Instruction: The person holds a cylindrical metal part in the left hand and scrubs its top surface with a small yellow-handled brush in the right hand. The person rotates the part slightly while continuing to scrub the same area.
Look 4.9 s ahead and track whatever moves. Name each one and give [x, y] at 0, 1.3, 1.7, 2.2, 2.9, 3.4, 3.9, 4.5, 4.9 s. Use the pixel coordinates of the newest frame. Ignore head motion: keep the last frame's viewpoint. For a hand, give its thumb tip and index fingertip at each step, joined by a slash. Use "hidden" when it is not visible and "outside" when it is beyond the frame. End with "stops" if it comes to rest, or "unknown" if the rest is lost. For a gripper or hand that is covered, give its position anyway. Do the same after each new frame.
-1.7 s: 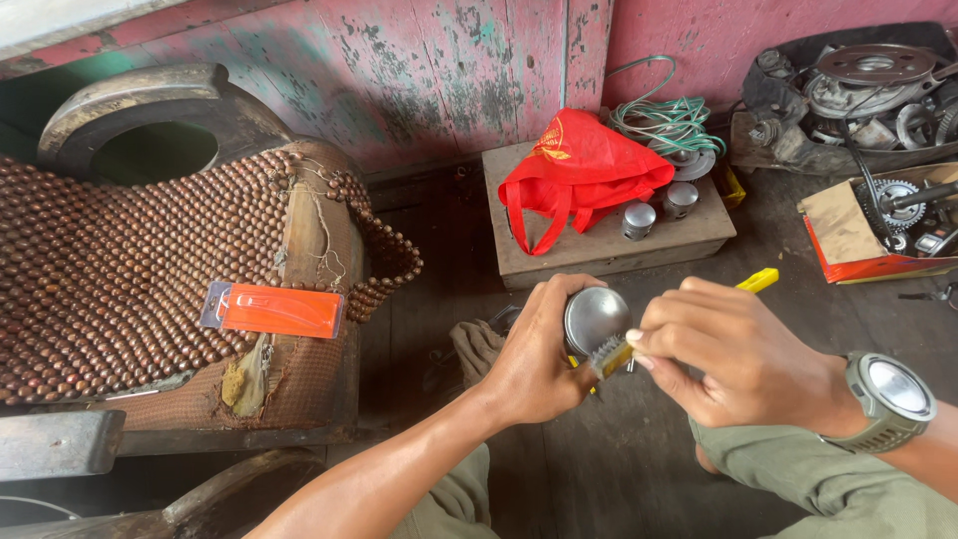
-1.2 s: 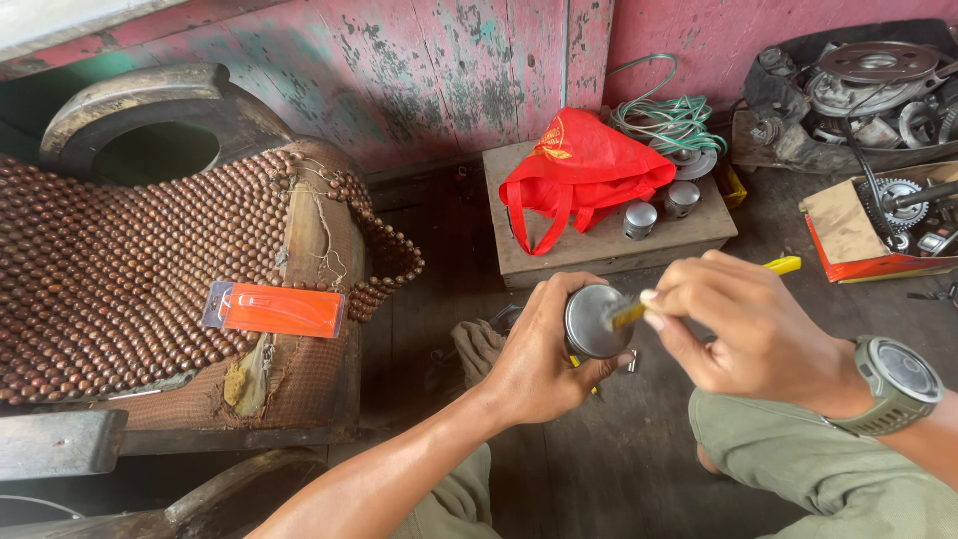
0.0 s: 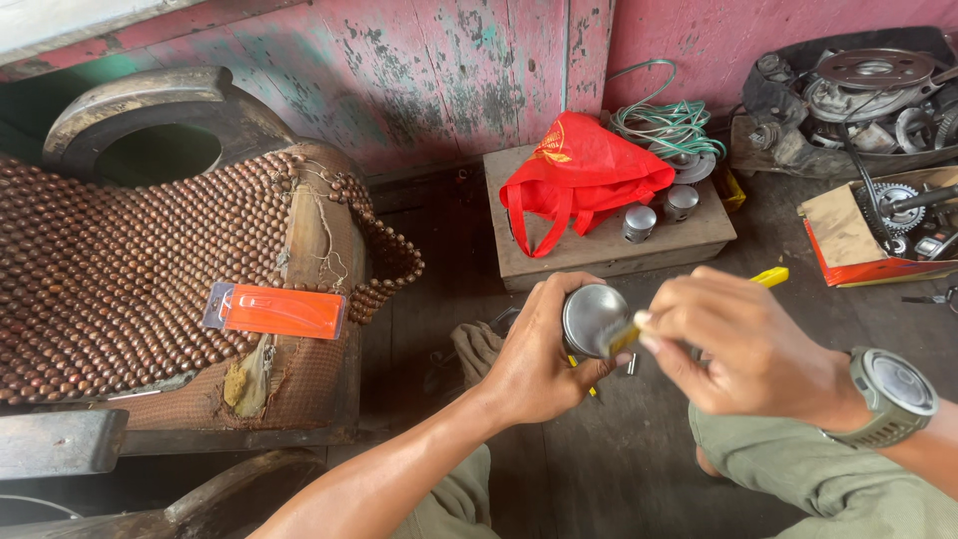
yellow-handled wire brush: [693, 311] [704, 291] [701, 299] [690, 316] [686, 325] [697, 298] [700, 294] [687, 302] [692, 295]
left hand: [626, 360]/[598, 288] [631, 360]/[596, 288] [629, 360]/[598, 289] [621, 358]/[597, 291] [594, 359]/[596, 293] [611, 351]/[587, 282] [627, 356]/[592, 288] [610, 354]/[590, 285] [609, 355]/[589, 285]
right hand: [645, 340]/[656, 337] [656, 315]/[665, 311] [652, 323]/[663, 322] [645, 347]/[648, 344] [644, 358]/[650, 363] [649, 330]/[660, 330] [650, 323]/[665, 325] [641, 341]/[655, 342] [646, 331]/[657, 335]

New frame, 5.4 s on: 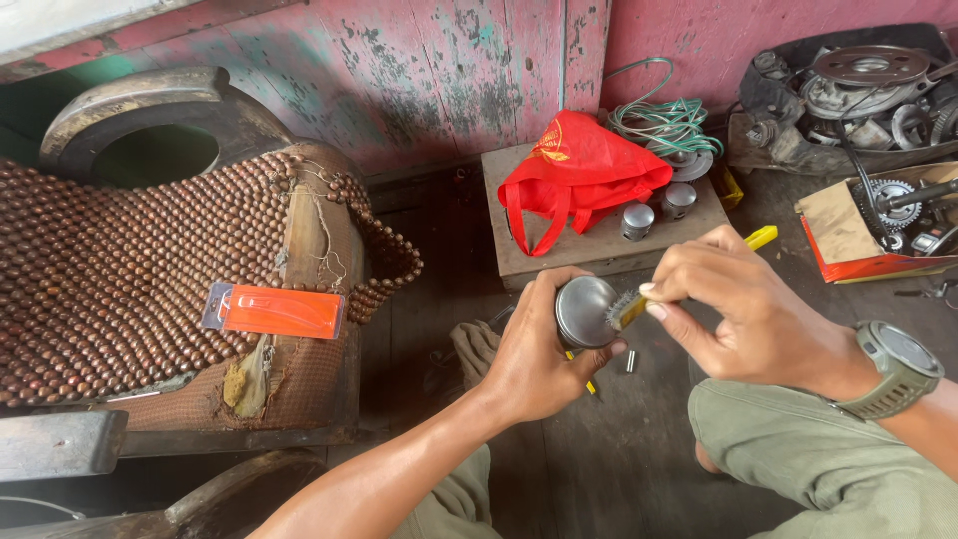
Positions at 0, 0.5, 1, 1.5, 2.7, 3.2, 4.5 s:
yellow-handled wire brush: [693, 275] [686, 300] [675, 315] [686, 293] [687, 288] [692, 285] [676, 314]
left hand: [623, 346]/[588, 283] [611, 355]/[591, 288] [602, 352]/[589, 287] [618, 349]/[587, 282] [607, 349]/[585, 279] [624, 348]/[586, 284] [599, 352]/[588, 286]
right hand: [652, 309]/[663, 309] [643, 336]/[655, 335] [639, 350]/[644, 357] [644, 328]/[652, 331] [646, 325]/[653, 329] [651, 316]/[661, 318] [641, 350]/[647, 356]

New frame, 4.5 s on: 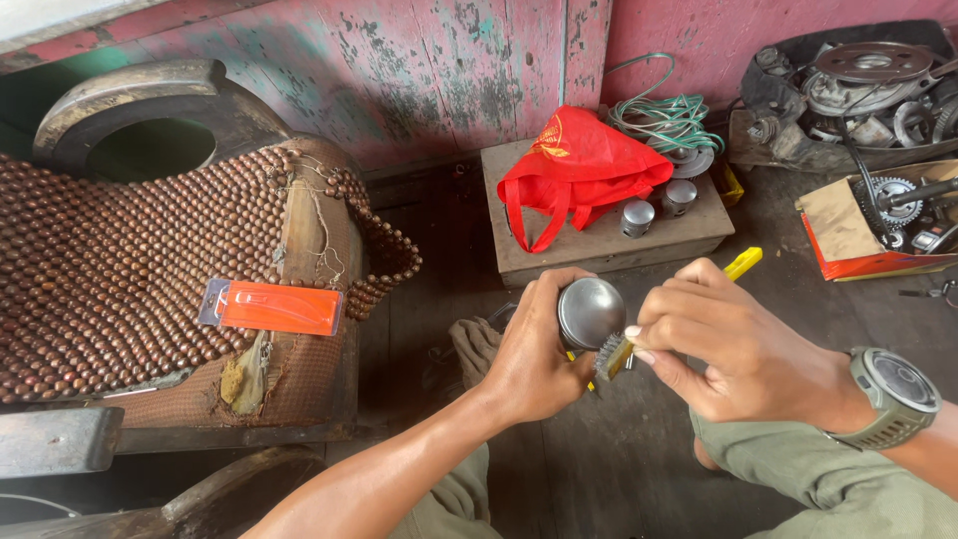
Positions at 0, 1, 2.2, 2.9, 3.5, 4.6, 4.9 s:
yellow-handled wire brush: [678, 313] [700, 281] [686, 305] [695, 290] [687, 294] [691, 290] [682, 305]
left hand: [599, 351]/[590, 285] [623, 344]/[585, 278] [608, 353]/[586, 281] [623, 348]/[586, 280] [618, 348]/[587, 281] [628, 350]/[588, 283] [613, 356]/[590, 286]
right hand: [643, 349]/[648, 355] [657, 309]/[670, 313] [645, 341]/[652, 342] [653, 320]/[662, 322] [649, 324]/[656, 324] [653, 321]/[659, 323] [643, 341]/[654, 342]

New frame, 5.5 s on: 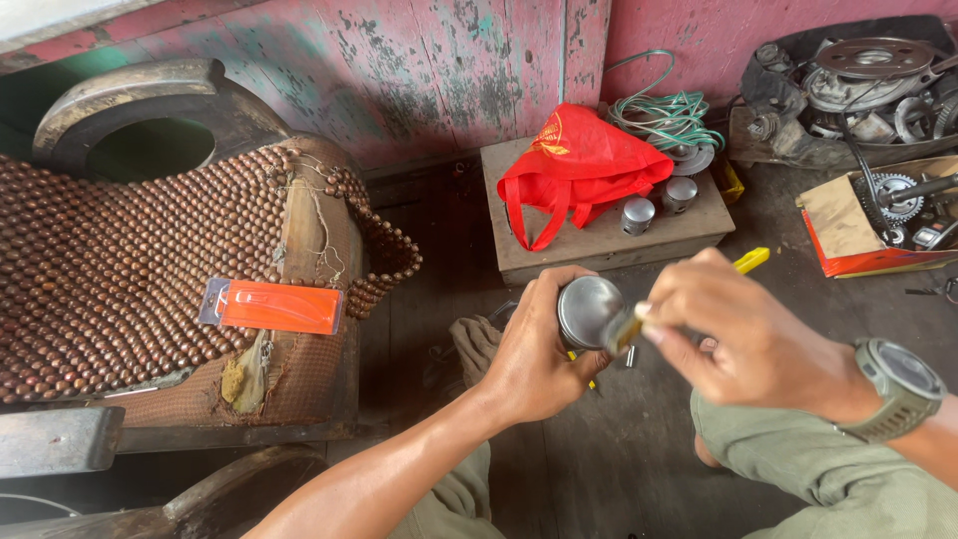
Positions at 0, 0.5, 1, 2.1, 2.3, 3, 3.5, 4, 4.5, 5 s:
yellow-handled wire brush: [687, 299] [680, 310] [699, 274] [696, 279] [679, 313] [686, 302] [689, 293] [697, 280] [688, 304] [678, 318]
right hand: [648, 329]/[658, 331] [644, 347]/[650, 349] [658, 303]/[665, 301] [655, 307]/[664, 302] [642, 348]/[646, 353] [644, 332]/[650, 332] [647, 322]/[653, 324] [654, 308]/[660, 304] [647, 336]/[653, 336] [641, 351]/[646, 358]

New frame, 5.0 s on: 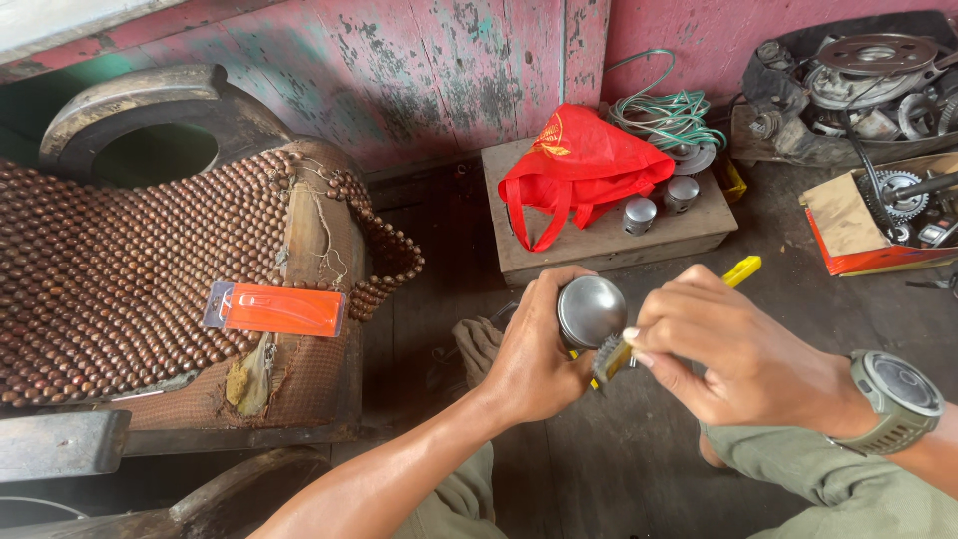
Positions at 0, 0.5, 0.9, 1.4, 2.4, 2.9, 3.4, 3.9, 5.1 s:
yellow-handled wire brush: [678, 317] [700, 284] [701, 287] [687, 315] [705, 286] [683, 318] [688, 311] [703, 292] [685, 322]
left hand: [610, 350]/[589, 282] [631, 349]/[593, 284] [629, 351]/[592, 284] [626, 350]/[594, 285] [633, 357]/[596, 288] [621, 355]/[597, 289] [631, 356]/[597, 288] [634, 358]/[597, 290] [625, 358]/[599, 292]
right hand: [641, 351]/[646, 358] [652, 310]/[658, 309] [654, 313]/[660, 312] [643, 349]/[653, 351] [658, 312]/[665, 313] [645, 352]/[649, 354] [644, 343]/[648, 344] [654, 316]/[662, 319] [644, 357]/[647, 359]

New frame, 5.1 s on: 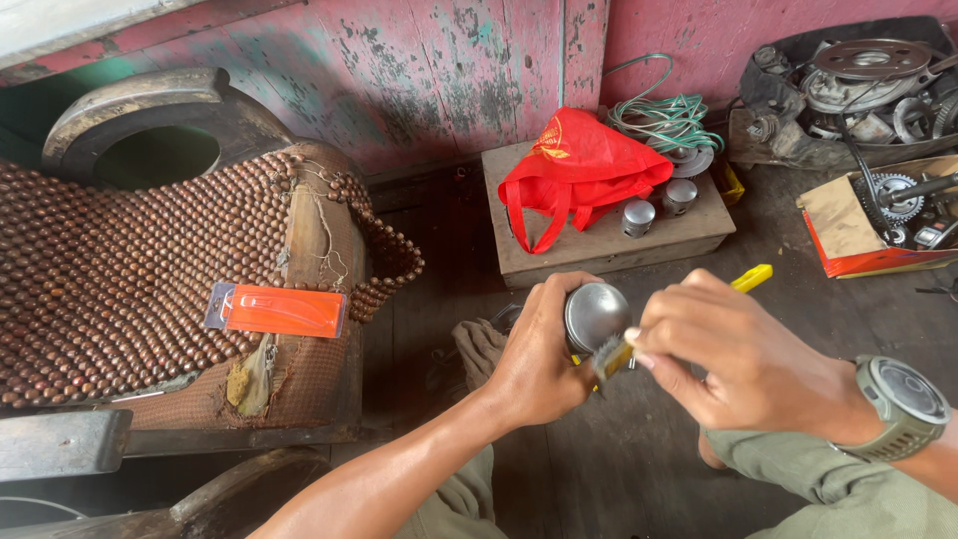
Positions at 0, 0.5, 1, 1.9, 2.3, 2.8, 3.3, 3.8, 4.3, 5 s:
yellow-handled wire brush: [683, 320] [693, 301] [701, 297] [697, 300] [706, 286] [689, 320] [702, 289] [689, 314] [687, 311] [700, 293]
left hand: [624, 357]/[598, 291] [628, 352]/[592, 284] [634, 356]/[596, 290] [627, 351]/[591, 283] [629, 351]/[593, 284] [612, 352]/[593, 287] [631, 352]/[590, 285] [618, 355]/[590, 285] [612, 351]/[590, 282] [600, 361]/[588, 285]
right hand: [643, 354]/[645, 357] [649, 331]/[657, 334] [651, 321]/[660, 321] [648, 327]/[657, 330] [659, 310]/[665, 310] [648, 352]/[661, 362] [660, 321]/[667, 328] [648, 350]/[656, 357] [646, 350]/[648, 356] [652, 329]/[663, 335]

